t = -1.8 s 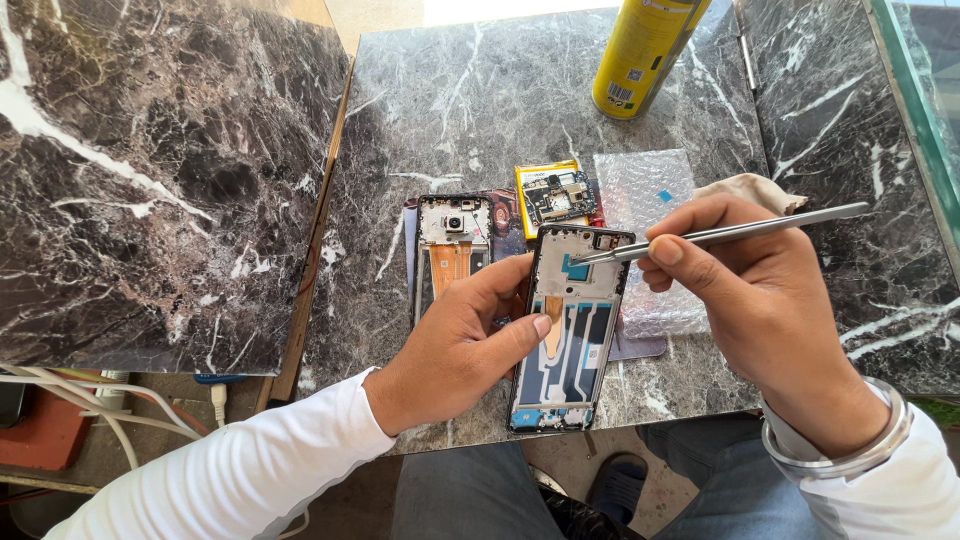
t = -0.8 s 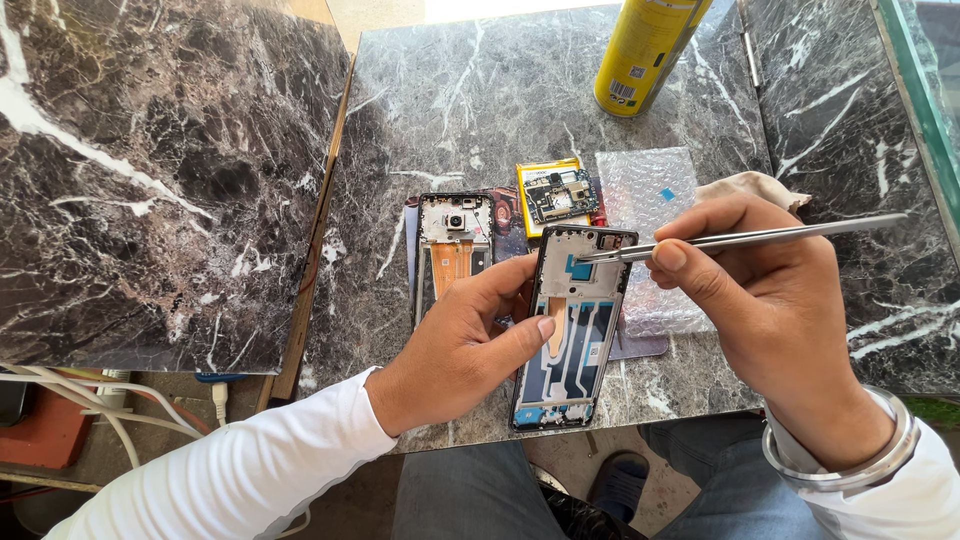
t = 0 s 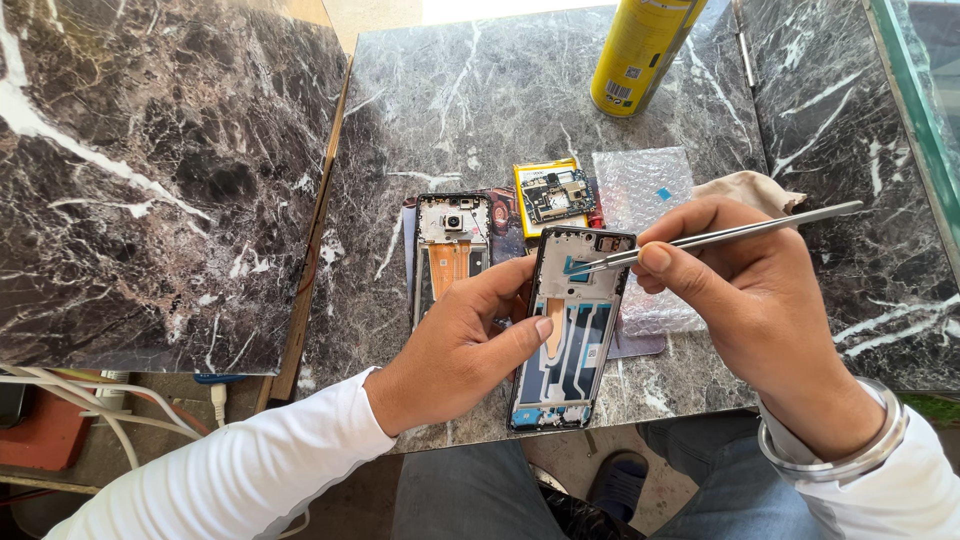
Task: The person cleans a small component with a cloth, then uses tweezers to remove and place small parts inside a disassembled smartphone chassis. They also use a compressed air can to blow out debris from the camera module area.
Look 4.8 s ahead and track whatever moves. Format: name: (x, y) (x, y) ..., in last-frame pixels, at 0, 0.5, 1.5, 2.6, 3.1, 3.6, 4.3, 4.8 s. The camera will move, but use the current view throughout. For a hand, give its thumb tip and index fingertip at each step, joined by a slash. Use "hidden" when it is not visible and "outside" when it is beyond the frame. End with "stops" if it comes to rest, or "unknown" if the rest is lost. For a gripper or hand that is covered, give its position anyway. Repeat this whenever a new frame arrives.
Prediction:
phone frame with blue film patches: (571, 328) (574, 332) (574, 328) (524, 276) (533, 275) (665, 238) stops
metal tweezers: (717, 235) (725, 239) (731, 249) (747, 202) (630, 251) (752, 214) (725, 205) (727, 200)
left hand: (547, 328)/(569, 277) (551, 330)/(574, 285) (548, 327)/(566, 274) (495, 262)/(518, 224) (498, 260)/(520, 221) (490, 247)/(488, 190) (462, 241)/(425, 190) (495, 314)/(405, 208)
right hand: (648, 256)/(647, 250) (652, 258)/(649, 252) (650, 261)/(654, 254) (705, 207)/(690, 222) (585, 288)/(574, 273) (704, 243)/(705, 213) (686, 239)/(711, 212) (682, 232)/(700, 213)

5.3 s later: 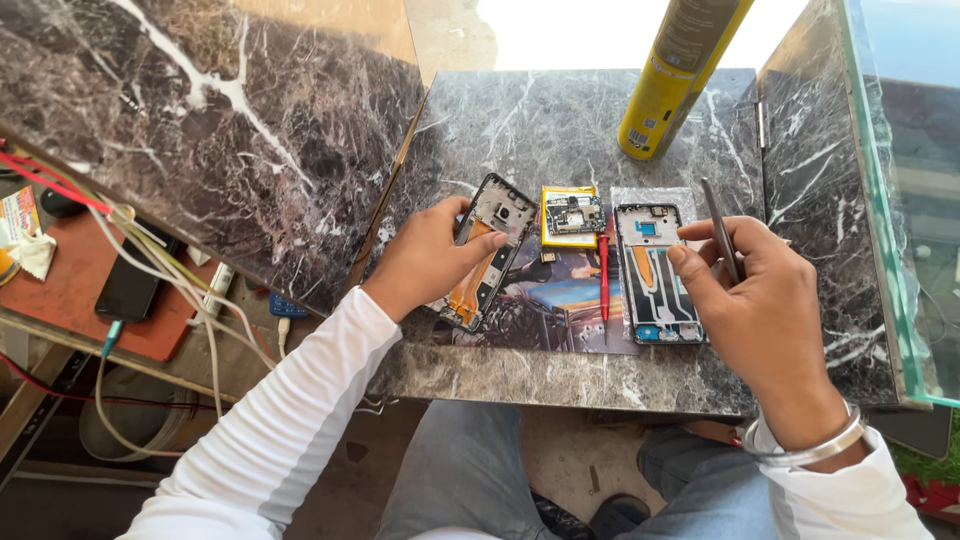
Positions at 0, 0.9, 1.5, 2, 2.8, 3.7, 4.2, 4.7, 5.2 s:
phone chassis with orange flex cable: (482, 252) (524, 314) (520, 317) (520, 320) (518, 324) (520, 332) (518, 334) (520, 337) (521, 325)
metal tweezers: (722, 235) (656, 250) (652, 254) (614, 254) (571, 278) (540, 295) (539, 306) (538, 302) (691, 246)
left hand: (507, 238)/(469, 199) (528, 301)/(548, 238) (530, 302)/(548, 239) (528, 305)/(547, 250) (530, 310)/(534, 260) (527, 324)/(535, 281) (523, 322)/(525, 275) (524, 325)/(530, 270) (530, 310)/(543, 253)
right hand: (678, 253)/(690, 243) (597, 271)/(596, 252) (593, 273)/(594, 256) (576, 253)/(587, 230) (557, 264)/(551, 240) (536, 276)/(545, 255) (536, 284)/(545, 256) (537, 279)/(544, 258) (630, 225)/(637, 235)

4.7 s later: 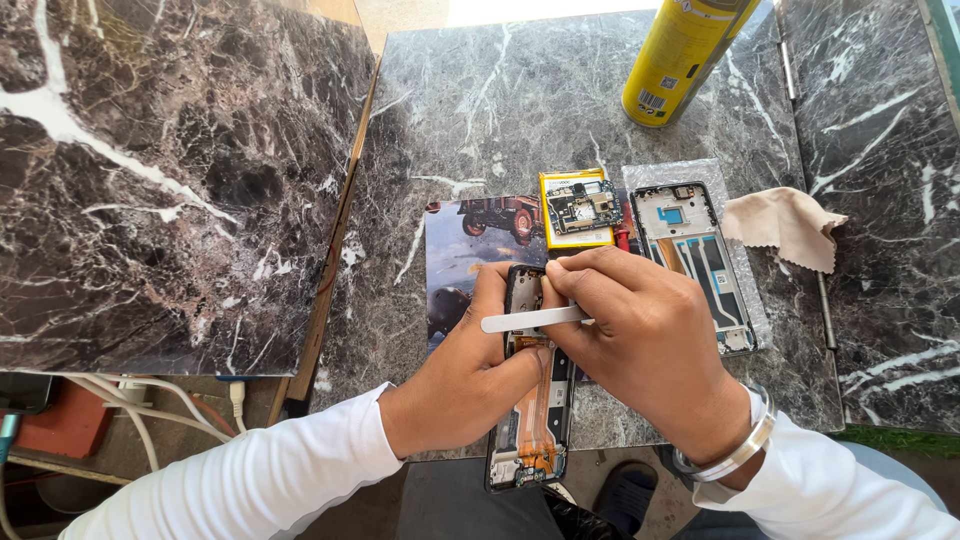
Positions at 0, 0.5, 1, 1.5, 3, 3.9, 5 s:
phone chassis with orange flex cable: (535, 376) (536, 363) (534, 359) (527, 346) stops
metal tweezers: (546, 316) (731, 238) (758, 173) (750, 212) (763, 248) stops
yellow spray can: (691, 39) (691, 39) (691, 39) (691, 39) (696, 500) (698, 461) (726, 470)
left hand: (535, 354)/(534, 283) (543, 339)/(550, 263) (534, 341)/(541, 256) (532, 326)/(533, 246) (537, 323)/(538, 253) stops
right hand: (547, 300)/(556, 274) (665, 225)/(672, 235) (759, 211)/(777, 149) (755, 235)/(761, 197) (643, 508)/(693, 401) (650, 449)/(702, 349) (681, 430)/(778, 312)

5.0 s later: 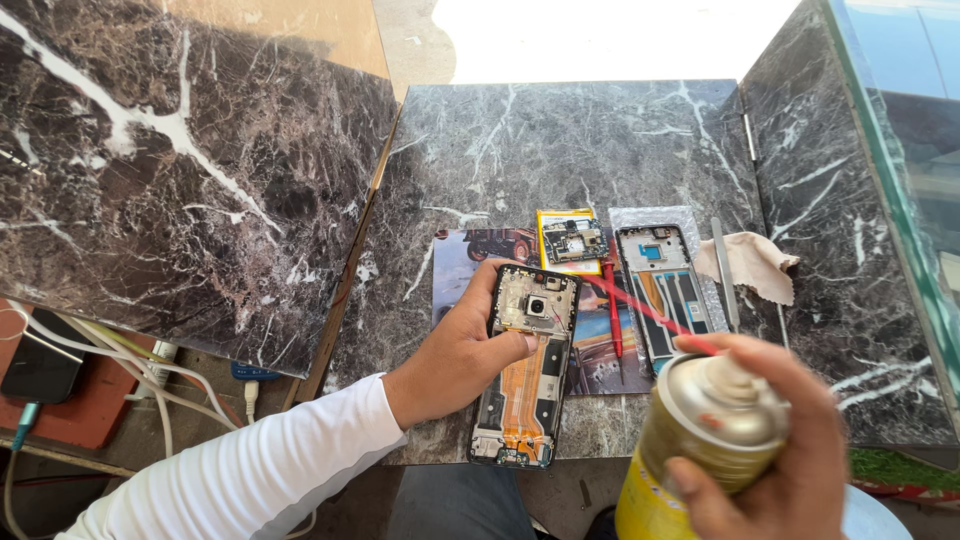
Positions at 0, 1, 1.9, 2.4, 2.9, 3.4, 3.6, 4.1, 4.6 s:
phone chassis with orange flex cable: (523, 364) (519, 352) (538, 362) (545, 415) (547, 424) stops
metal tweezers: (725, 274) hidden (744, 253) (669, 340) (641, 396) (640, 388) stops
yellow spray can: (694, 462) (670, 72) (670, 87) stops
left hand: (531, 338)/(534, 281) (518, 325)/(526, 262) (528, 335)/(572, 305) (469, 252)/(589, 296) (480, 269)/(580, 308) (485, 270)/(576, 313) (485, 272)/(575, 312) stops
right hand: (658, 432)/(738, 328) (616, 46)/outside (747, 299)/(785, 248) (619, 344)/(613, 320) (558, 362)/(553, 331) (558, 354)/(552, 328) stops

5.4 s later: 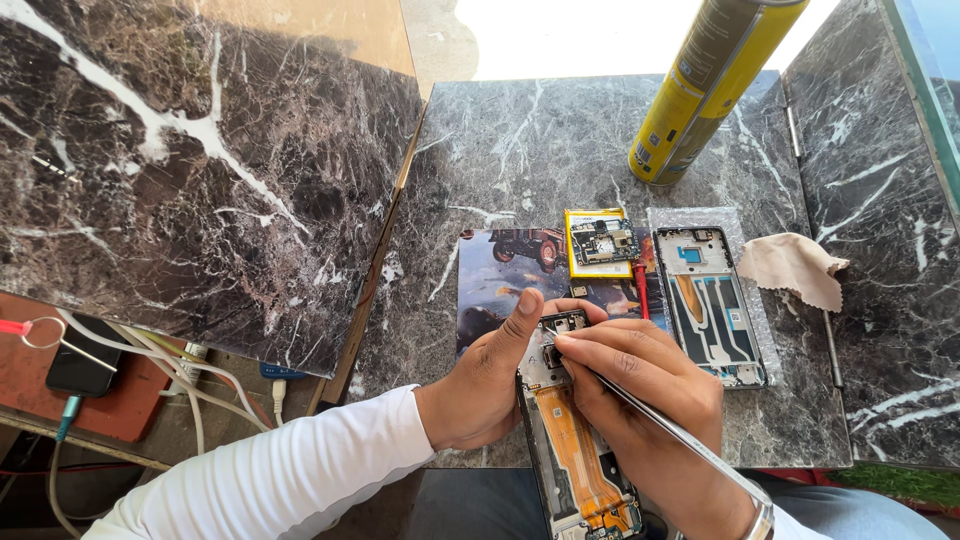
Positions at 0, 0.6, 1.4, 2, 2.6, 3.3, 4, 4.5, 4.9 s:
phone chassis with orange flex cable: (573, 429) (573, 428) (571, 428) (566, 427) (567, 425) (536, 428) (537, 437) stops
metal tweezers: (655, 415) (658, 409) (652, 409) (646, 405) (644, 396) (769, 359) (748, 414) (706, 422) (702, 422)
left hand: (525, 289)/(598, 316) (523, 287)/(595, 314) (523, 289)/(590, 309) (526, 288)/(588, 310) (528, 290)/(585, 313) (494, 268)/(622, 329) (519, 286)/(601, 345) (508, 280)/(601, 353) (508, 280)/(601, 346)
right hand: (568, 366)/(565, 333) (568, 364)/(565, 331) (570, 361)/(562, 330) (568, 357)/(559, 329) (567, 355)/(558, 325) (666, 335)/(679, 313) (643, 384)/(646, 356) (623, 384)/(628, 362) (617, 381)/(616, 362)

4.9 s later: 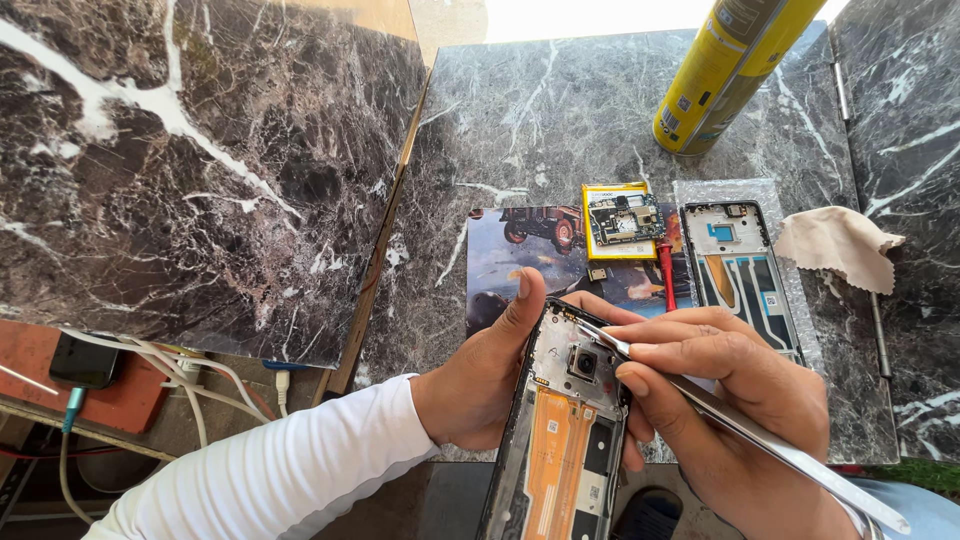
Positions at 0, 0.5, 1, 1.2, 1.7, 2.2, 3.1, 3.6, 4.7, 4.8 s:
phone chassis with orange flex cable: (559, 432) (577, 429) (580, 427) (580, 428) (582, 428) (583, 429) (569, 443) (554, 440) stops
metal tweezers: (737, 422) (714, 422) (713, 416) (715, 417) (712, 410) (712, 408) (722, 438) (753, 425) stops
left hand: (520, 265)/(622, 335) (531, 269)/(634, 308) (528, 275)/(632, 306) (528, 276)/(629, 304) (528, 273)/(629, 301) (528, 272)/(630, 301) (524, 278)/(635, 322) (514, 273)/(625, 347) stops
right hand: (640, 375)/(640, 355) (610, 373)/(618, 352) (613, 367)/(620, 352) (616, 368)/(623, 353) (619, 366)/(623, 353) (620, 366)/(622, 349) (624, 387)/(645, 365) (666, 383)/(685, 366) (657, 375)/(670, 357) (658, 376)/(671, 358)

